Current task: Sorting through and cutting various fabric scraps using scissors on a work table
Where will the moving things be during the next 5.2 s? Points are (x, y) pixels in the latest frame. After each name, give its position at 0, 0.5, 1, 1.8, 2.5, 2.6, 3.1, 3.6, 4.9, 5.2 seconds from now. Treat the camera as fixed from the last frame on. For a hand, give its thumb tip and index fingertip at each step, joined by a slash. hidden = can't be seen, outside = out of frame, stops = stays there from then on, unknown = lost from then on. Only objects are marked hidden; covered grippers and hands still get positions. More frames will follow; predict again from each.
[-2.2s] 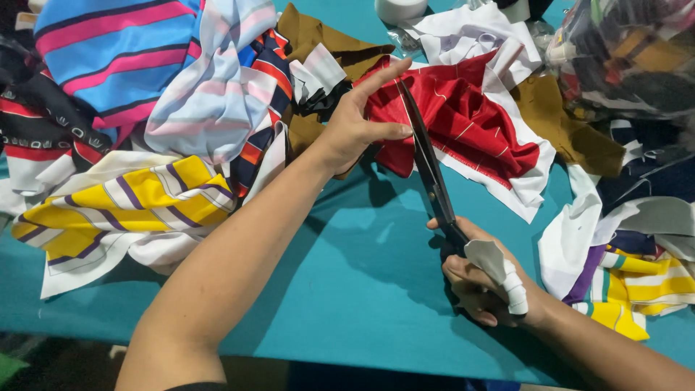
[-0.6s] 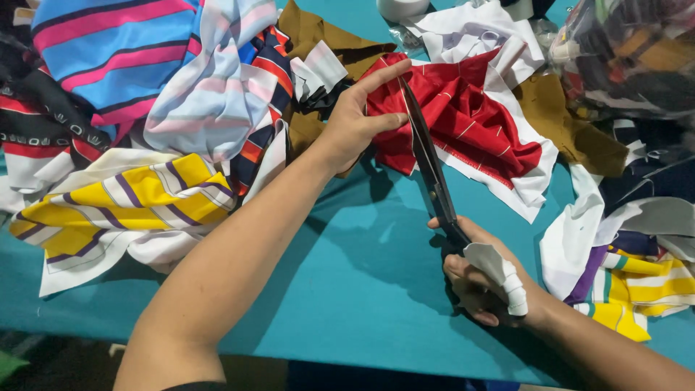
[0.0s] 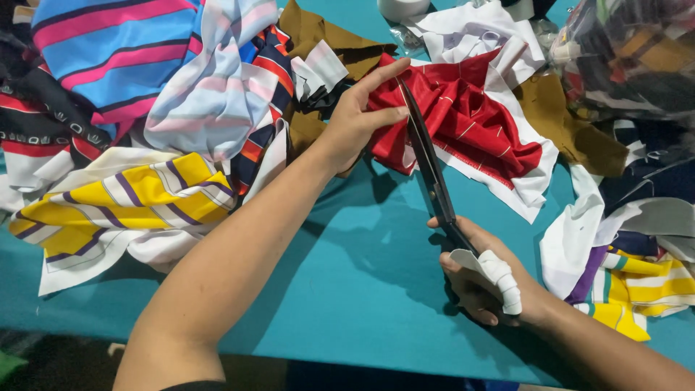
left hand: (408, 113)/(409, 62) (414, 129)/(413, 59) (401, 106)/(405, 60) (414, 128)/(408, 60) (404, 103)/(406, 57) (401, 107)/(404, 60) (413, 126)/(404, 58) (413, 125)/(400, 58) (409, 108)/(405, 61) (413, 127)/(405, 59)
right hand: (442, 259)/(426, 224) (454, 258)/(431, 220) (442, 261)/(424, 228) (444, 256)/(429, 225) (443, 260)/(427, 229) (453, 264)/(429, 224) (464, 264)/(433, 220) (460, 257)/(432, 221) (442, 257)/(429, 224) (463, 258)/(435, 218)

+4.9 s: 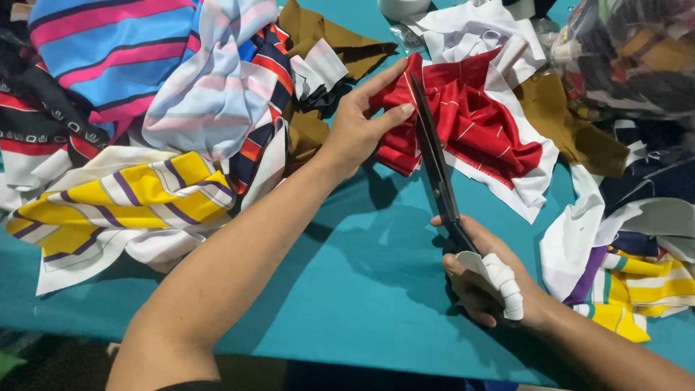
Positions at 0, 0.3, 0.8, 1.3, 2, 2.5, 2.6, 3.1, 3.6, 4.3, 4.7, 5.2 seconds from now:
left hand: (410, 108)/(406, 60) (414, 127)/(406, 58) (411, 125)/(408, 62) (407, 109)/(403, 60) (412, 101)/(408, 88) (404, 90)/(404, 91) (404, 87)/(407, 92) (410, 93)/(415, 96) (420, 99)/(422, 93) (417, 104)/(420, 92) (411, 105)/(417, 97) (412, 109)/(422, 99)
right hand: (443, 257)/(430, 224) (464, 258)/(435, 218) (443, 259)/(430, 221) (443, 266)/(431, 227) (451, 252)/(439, 213) (452, 265)/(434, 214) (453, 265)/(434, 212) (455, 267)/(432, 218) (457, 259)/(436, 215) (457, 259)/(435, 217) (447, 259)/(435, 221) (464, 260)/(436, 219)

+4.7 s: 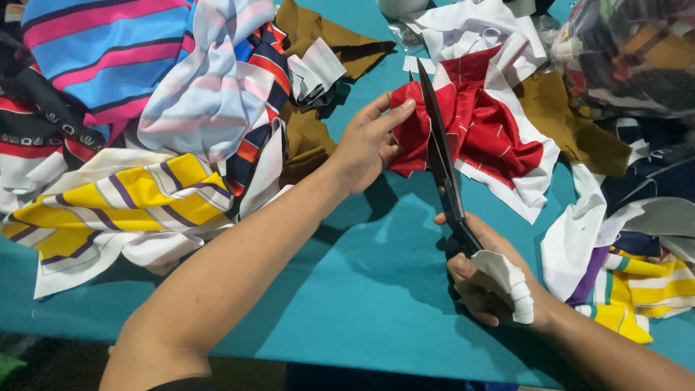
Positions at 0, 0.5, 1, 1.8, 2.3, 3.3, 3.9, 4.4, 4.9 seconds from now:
large black scissors with white-wrapped handle: (456, 214) (457, 214) (456, 214) (455, 214) (455, 213) (465, 184) (536, 125) (558, 139) (558, 139)
red pinstriped fabric with white border: (478, 122) (480, 122) (481, 122) (481, 122) (483, 123) (492, 135) stops
red fabric strip with white backing: (408, 130) (411, 133) (412, 132) (414, 134) (415, 135) (423, 151) (437, 174) (438, 175) (411, 167)
left hand: (411, 106)/(417, 97) (412, 110)/(422, 100) (411, 110)/(422, 96) (413, 115)/(425, 103) (414, 119)/(427, 104) (428, 140)/(436, 127) (449, 184)/(433, 180) (449, 191)/(436, 180) (465, 242)/(511, 219)
right hand: (448, 261)/(435, 223) (464, 263)/(436, 221) (447, 261)/(435, 217) (442, 262)/(434, 222) (441, 266)/(432, 222) (457, 244)/(450, 190) (566, 195)/(559, 134) (543, 204)/(556, 151) (513, 228)/(552, 111)

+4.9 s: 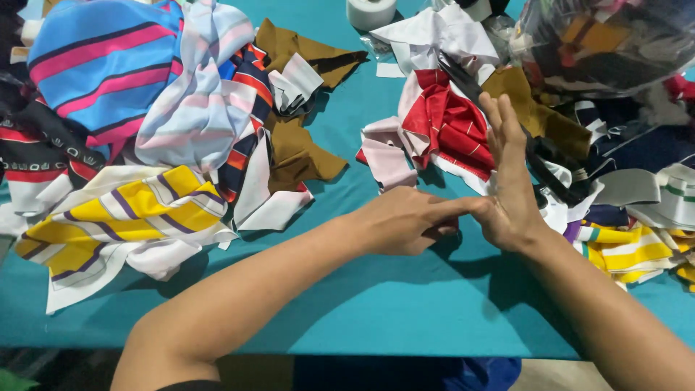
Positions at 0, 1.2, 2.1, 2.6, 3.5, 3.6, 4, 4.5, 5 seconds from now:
red fabric strip with white backing: (391, 165) (438, 199) (497, 132) (458, 215) (462, 204) (454, 187) (439, 216) (390, 173) (442, 219)
left hand: (448, 231)/(485, 204) (442, 210)/(462, 192) (463, 79)/(480, 47) (480, 266)/(511, 176) (458, 217)/(473, 217) (459, 217)/(460, 215) (439, 217)/(467, 205) (446, 239)/(457, 229) (436, 198)/(446, 187)
right hand: (475, 205)/(501, 101) (507, 157)/(530, 173) (517, 175)/(503, 171) (473, 207)/(454, 182) (471, 201)/(448, 189) (480, 204)/(453, 184) (500, 187)/(522, 126) (397, 260)/(386, 180) (474, 164)/(504, 187)

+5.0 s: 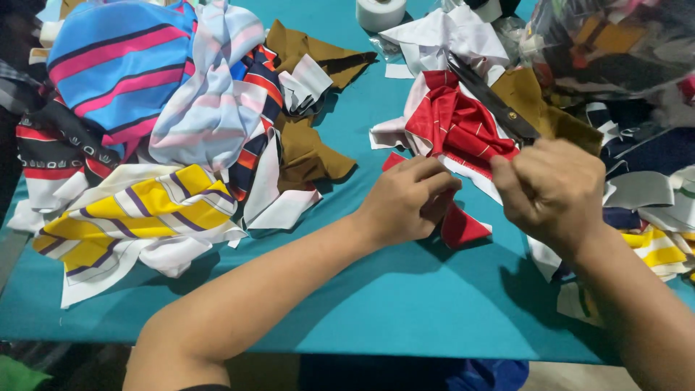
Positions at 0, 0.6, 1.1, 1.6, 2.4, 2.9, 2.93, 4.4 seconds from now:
red fabric strip with white backing: (453, 217) (462, 193) (473, 178) (461, 182) (457, 202) (450, 198) (446, 196) (443, 239)
left hand: (446, 196)/(457, 186) (446, 173)/(456, 166) (465, 205)/(465, 161) (450, 184)/(452, 141) (464, 194)/(474, 189) (449, 170)/(455, 152) (444, 161)/(450, 143) (436, 238)/(436, 228)
right hand: (486, 162)/(517, 187) (457, 211)/(452, 206) (489, 210)/(472, 177) (479, 192)/(478, 186) (446, 213)/(446, 172) (447, 216)/(449, 209) (448, 214)/(450, 206) (468, 236)/(456, 218)

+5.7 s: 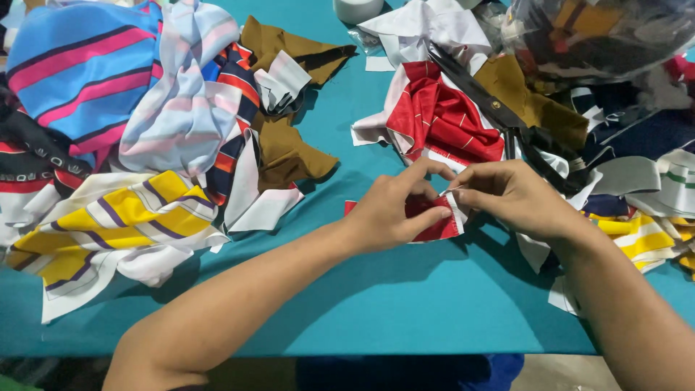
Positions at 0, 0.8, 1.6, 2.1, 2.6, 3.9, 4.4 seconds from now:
red fabric strip with white backing: (432, 220) (426, 217) (427, 215) (429, 217) (434, 197) (415, 208) (425, 207)
left hand: (446, 214)/(448, 182) (439, 195)/(441, 171) (443, 198)/(434, 161) (448, 200)/(439, 173) (444, 194)/(436, 172) (365, 231)/(383, 208) (378, 241)/(377, 241)
right hand: (455, 196)/(446, 199) (447, 196)/(444, 173) (446, 202)/(446, 173) (446, 212)/(443, 185) (468, 179)/(471, 164) (470, 179)/(463, 152) (471, 177)/(471, 163)

